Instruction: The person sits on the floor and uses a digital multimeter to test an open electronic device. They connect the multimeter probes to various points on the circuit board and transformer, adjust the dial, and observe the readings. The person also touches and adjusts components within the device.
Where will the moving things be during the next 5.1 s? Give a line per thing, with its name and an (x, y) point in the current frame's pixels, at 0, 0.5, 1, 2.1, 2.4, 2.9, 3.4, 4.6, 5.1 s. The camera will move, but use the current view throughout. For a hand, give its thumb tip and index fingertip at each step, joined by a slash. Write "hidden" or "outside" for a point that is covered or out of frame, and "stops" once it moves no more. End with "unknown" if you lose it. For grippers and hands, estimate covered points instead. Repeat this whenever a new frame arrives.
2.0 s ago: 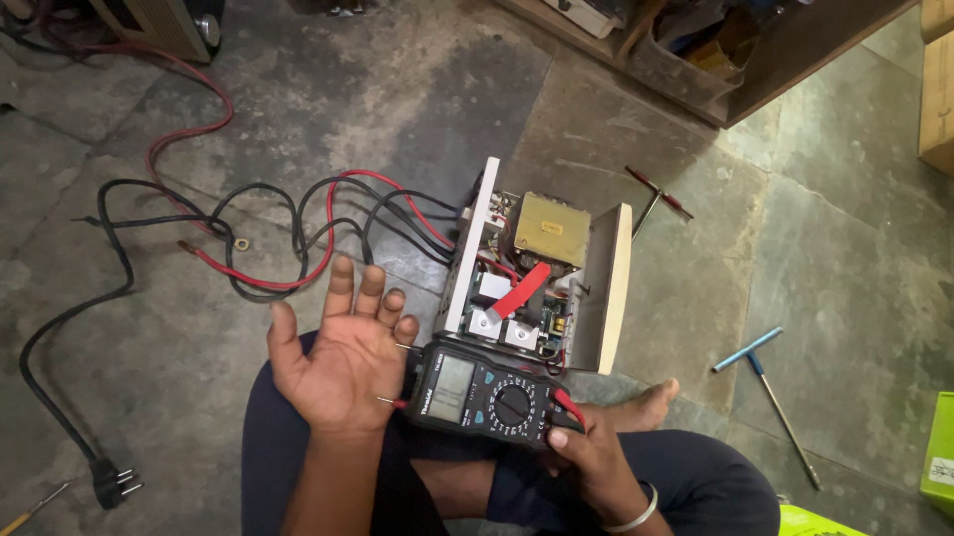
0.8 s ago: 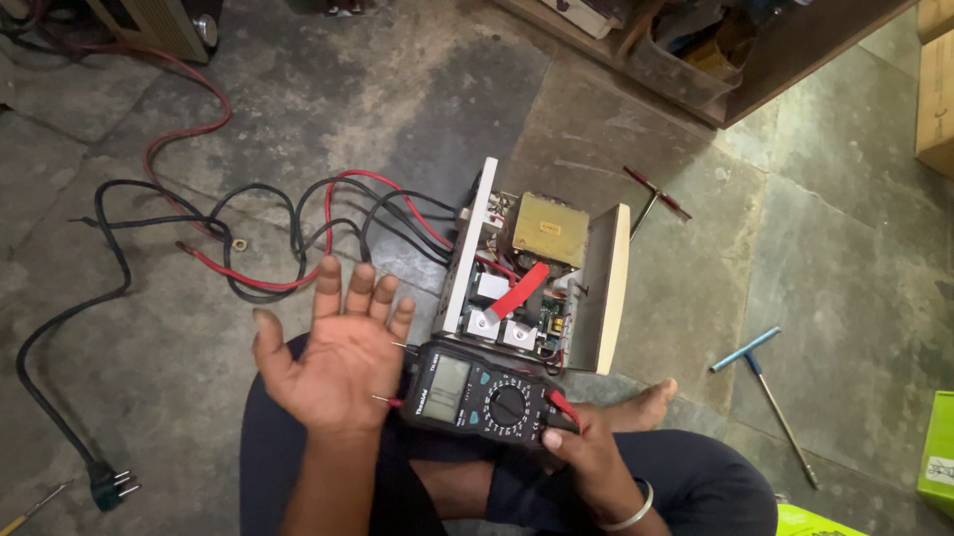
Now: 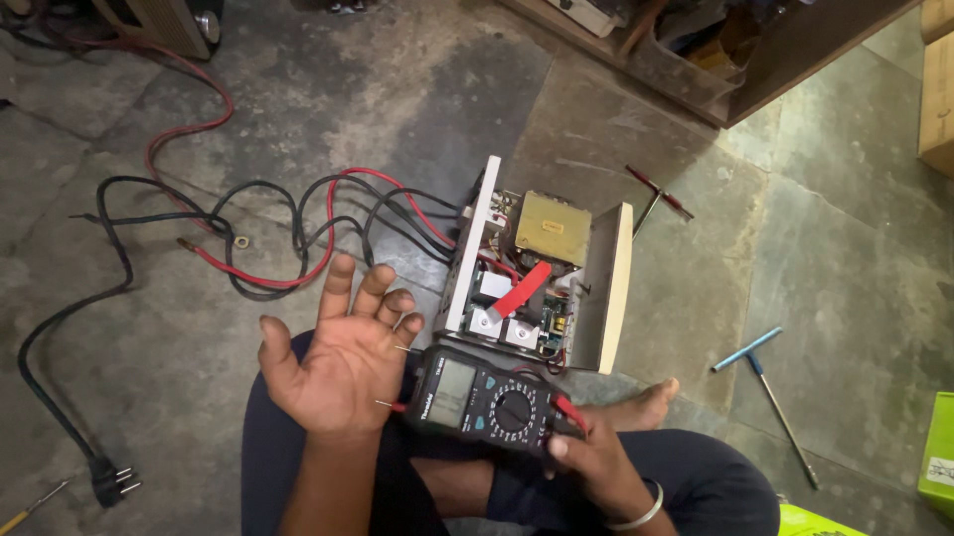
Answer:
black digital multimeter with probes: (487, 402) (501, 405) (643, 322) (566, 297) (560, 296) (558, 298) (564, 295) (558, 290) (552, 297)
left hand: (260, 322)/(350, 257) (276, 329)/(366, 268) (420, 292)/(453, 279) (527, 321)/(520, 297) (521, 325)/(516, 296) (516, 330)/(511, 299) (519, 328)/(519, 297) (521, 332)/(519, 296) (528, 323)/(517, 291)
right hand: (554, 444)/(537, 437) (566, 437)/(551, 415) (700, 345)/(687, 326) (594, 297)/(591, 270) (590, 288)/(589, 256) (591, 291)/(594, 255) (591, 293)/(597, 251) (576, 310)/(593, 243) (569, 313)/(586, 246)

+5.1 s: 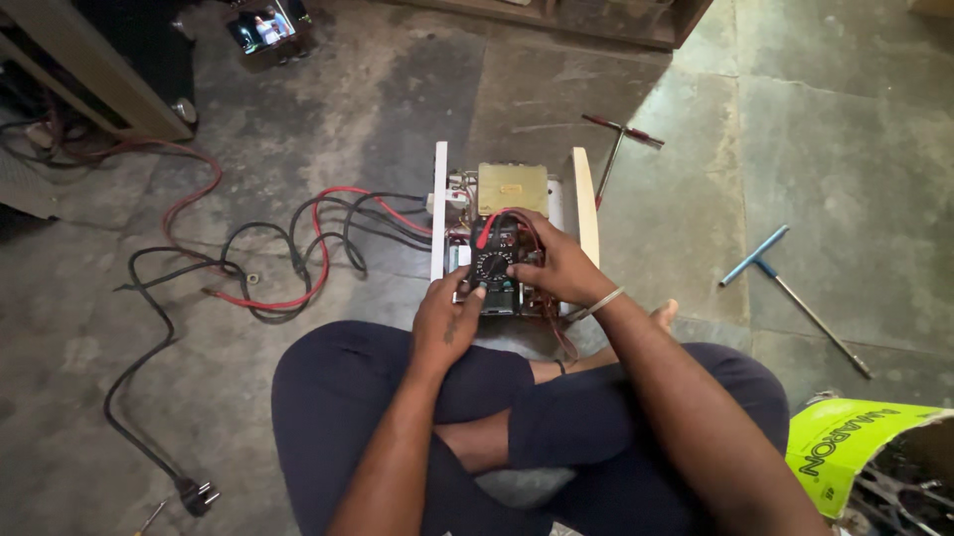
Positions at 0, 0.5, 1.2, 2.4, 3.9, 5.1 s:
black digital multimeter with probes: (495, 264) (496, 256) (497, 313) (497, 346) (514, 366) (485, 335)
left hand: (480, 293)/(466, 267) (474, 286)/(467, 253) (490, 308)/(492, 291) (484, 368)/(461, 326) (496, 385)/(475, 346) (467, 319)/(497, 312)
right hand: (512, 274)/(512, 207) (515, 264)/(520, 202) (514, 369)/(509, 328) (505, 364)/(494, 359) (527, 383)/(521, 377) (496, 358)/(513, 301)

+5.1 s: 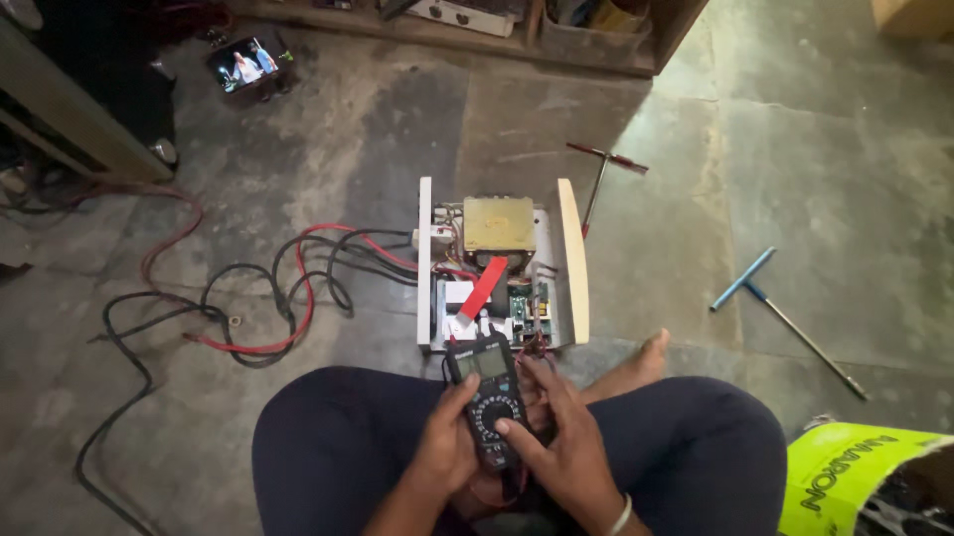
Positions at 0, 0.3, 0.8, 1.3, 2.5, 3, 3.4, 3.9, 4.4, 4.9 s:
black digital multimeter with probes: (490, 399) (497, 411) (505, 420) (509, 416) (490, 394) (480, 390) (474, 395) (480, 413) (500, 390) (709, 335)
left hand: (471, 378)/(501, 369) (466, 367)/(503, 369) (482, 367)/(520, 384) (493, 378)/(514, 370) (468, 373)/(483, 342) (469, 406)/(461, 344) (477, 442)/(447, 367) (488, 468)/(445, 388) (459, 399)/(466, 341) (580, 494)/(583, 410)
right hand: (504, 428)/(522, 366) (509, 436)/(503, 410) (508, 451)/(511, 423) (494, 423)/(528, 430) (499, 431)/(511, 412) (503, 427)/(512, 414) (501, 430)/(506, 423) (504, 430)/(505, 433) (487, 451)/(529, 370) (719, 375)/(692, 335)

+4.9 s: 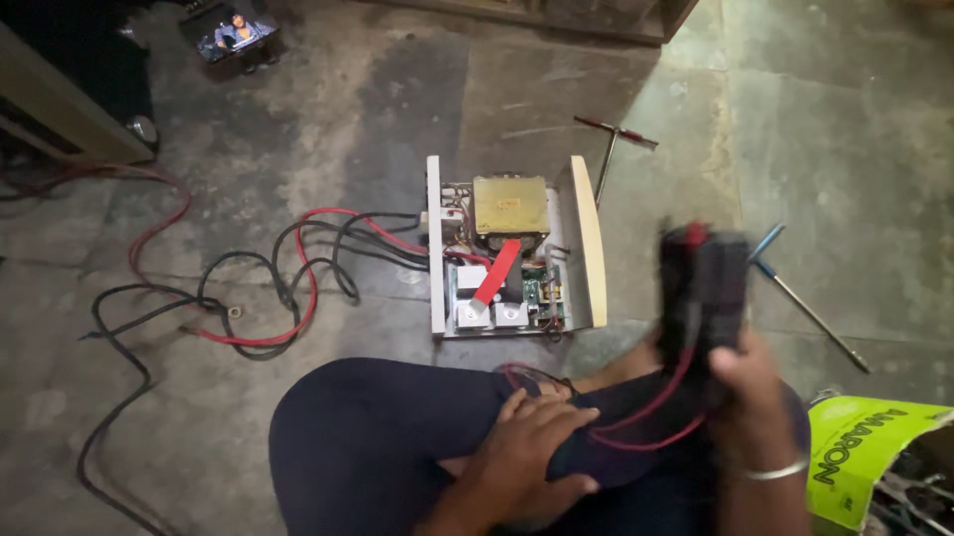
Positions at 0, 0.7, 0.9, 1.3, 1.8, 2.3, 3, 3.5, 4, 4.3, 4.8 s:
black digital multimeter with probes: (702, 313) (722, 176) (680, 230) (680, 249) stops
left hand: (590, 489)/(585, 403) (558, 417)/(546, 378) (556, 418)/(545, 381) (627, 462)/(649, 464) (630, 441)/(648, 437) (601, 400)/(616, 393) (612, 401)/(622, 396) (625, 406)/(630, 403) (628, 411)/(629, 409) (620, 412)/(620, 410) (375, 241)/(377, 251)
right hand: (717, 353)/(687, 314) (688, 197)/(707, 187) (656, 244)/(688, 256) (820, 177)/(790, 140) (412, 535)/(387, 531) (406, 522)/(384, 528) (394, 515)/(381, 530) (398, 526)/outside outside outside/(444, 527) (649, 238)/(641, 234)

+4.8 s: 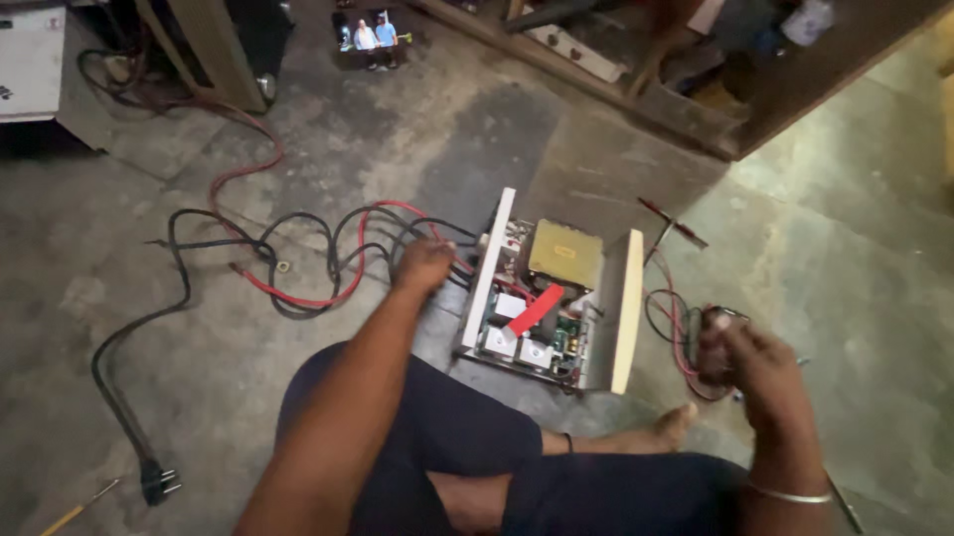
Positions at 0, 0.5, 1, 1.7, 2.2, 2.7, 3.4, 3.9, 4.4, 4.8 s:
left hand: (456, 241)/(453, 251) (469, 246)/(470, 250) (482, 219)/(465, 252) (476, 239)/(466, 261) stops
right hand: (722, 319)/(711, 314) (612, 370)/(617, 333) (608, 376)/(612, 342) (607, 377)/(606, 341) stops

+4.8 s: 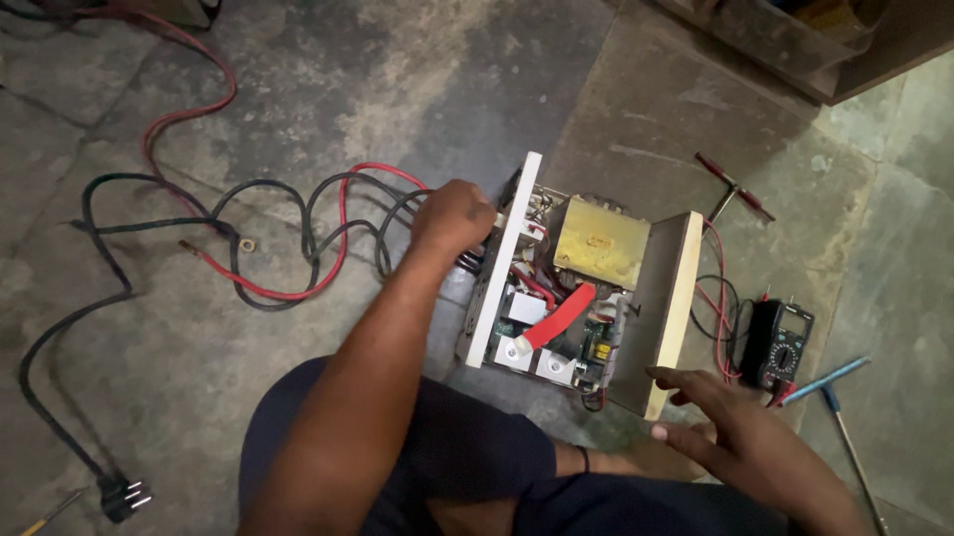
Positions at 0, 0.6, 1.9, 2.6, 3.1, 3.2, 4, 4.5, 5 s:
left hand: (484, 212)/(482, 213) (484, 213)/(469, 220) (570, 354)/(584, 325) (573, 332)/(578, 315) (572, 336)/(580, 316) (577, 343)/(582, 318) (592, 343)/(574, 312) (585, 348)/(572, 310) (582, 352)/(578, 305)
right hand: (653, 429)/(651, 370) (670, 398)/(670, 354) (658, 351)/(674, 311) (647, 357)/(668, 310) (646, 357)/(665, 312) (647, 358)/(666, 312) (644, 361)/(664, 316) stops

